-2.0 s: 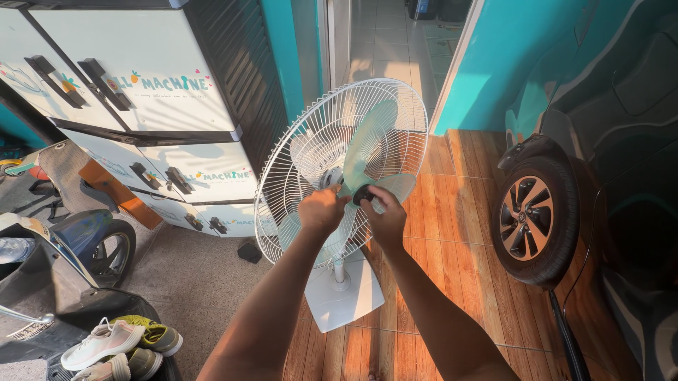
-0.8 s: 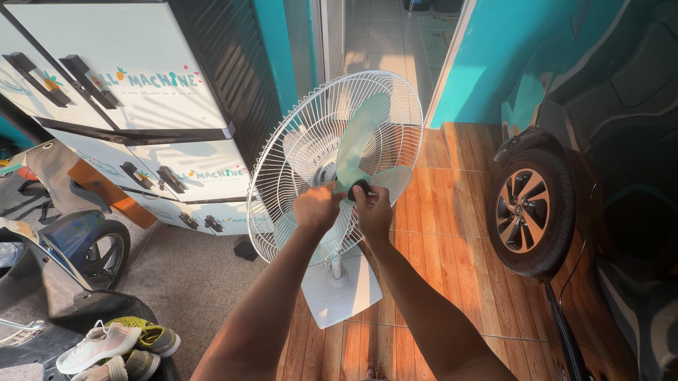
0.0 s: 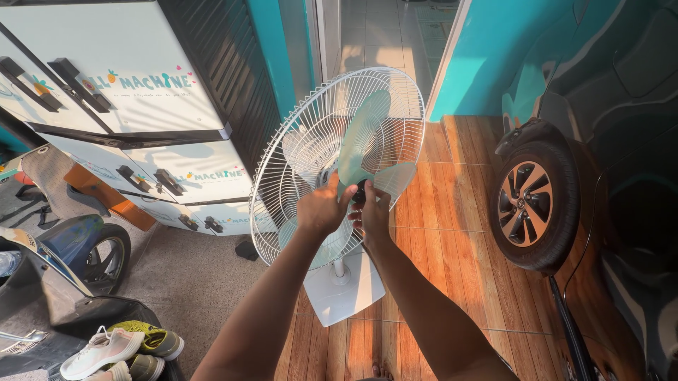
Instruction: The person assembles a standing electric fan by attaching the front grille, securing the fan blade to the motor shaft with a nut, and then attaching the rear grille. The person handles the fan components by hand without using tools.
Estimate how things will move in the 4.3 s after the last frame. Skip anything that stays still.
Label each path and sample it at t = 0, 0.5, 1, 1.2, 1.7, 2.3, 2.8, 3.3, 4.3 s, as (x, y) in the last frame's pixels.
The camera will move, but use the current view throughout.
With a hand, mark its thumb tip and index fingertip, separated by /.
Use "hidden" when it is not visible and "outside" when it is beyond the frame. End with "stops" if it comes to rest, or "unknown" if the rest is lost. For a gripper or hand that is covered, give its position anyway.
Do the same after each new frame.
black blade nut: (361, 193) (360, 189) (363, 189) (363, 190) (365, 189) (360, 190) (367, 193) (381, 197) hidden
translucent green fan blade: (354, 178) (353, 179) (356, 179) (357, 178) (357, 178) (349, 176) (337, 171) stops
left hand: (354, 188)/(334, 169) (344, 182)/(338, 173) (348, 181)/(343, 172) (350, 181)/(344, 171) (350, 184)/(342, 186) (344, 186)/(328, 183) (334, 229)/(324, 211) (312, 309)/(294, 288) outside
right hand: (369, 182)/(368, 193) (358, 188)/(367, 188) (369, 182)/(371, 183) (375, 181)/(364, 193) (363, 188)/(372, 190) (361, 189)/(369, 185) (370, 199)/(374, 185) (352, 250)/(356, 226) outside

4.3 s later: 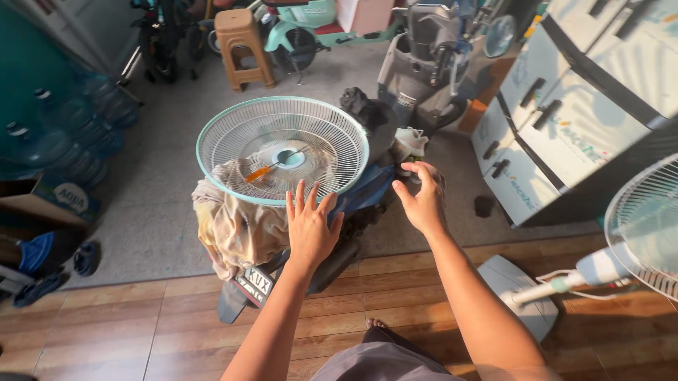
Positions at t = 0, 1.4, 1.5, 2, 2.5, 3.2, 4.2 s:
front fan grille with teal rim: (283, 150) (283, 150) (283, 150) (322, 181) (314, 174) (341, 131) (415, 166)
orange-handled screwdriver: (265, 170) (288, 179) (287, 181) (296, 131) (407, 150) (482, 127) (455, 280)
left hand: (339, 215)/(333, 193) (261, 184)/(251, 167) (261, 182)/(247, 164) (248, 181)/(244, 179) (237, 178)/(240, 171) (271, 150)/(262, 125) (336, 179)/(343, 175)
right hand: (395, 184)/(405, 167) (294, 187)/(283, 177) (295, 190)/(286, 185) (310, 148)/(306, 140) (425, 157)/(428, 158) (502, 134)/(510, 132) (424, 264)/(463, 266)

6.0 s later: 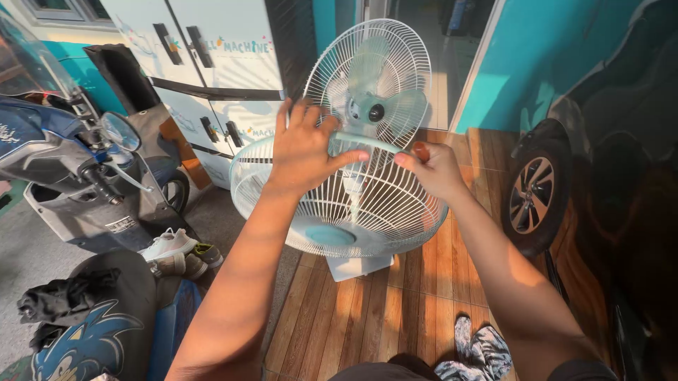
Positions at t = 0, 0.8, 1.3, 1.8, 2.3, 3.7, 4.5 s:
front fan grille with teal rim: (337, 197) (393, 146) (397, 132) (384, 139) (372, 125) (410, 139) (410, 146)
orange-handled screwdriver: (422, 153) (510, 123) (488, 126) (469, 138) (467, 118) (463, 79) (452, 80)
left hand: (367, 157)/(334, 123) (315, 107)/(312, 135) (306, 114)/(305, 138) (309, 93)/(309, 118) (287, 88)/(285, 116) (359, 107)/(349, 125) (357, 114)/(347, 138)
right hand: (398, 159)/(413, 171) (501, 108)/(492, 121) (494, 109)/(490, 115) (469, 125)/(460, 132) (460, 107)/(451, 110) (446, 80)/(443, 83) (436, 84)/(433, 80)

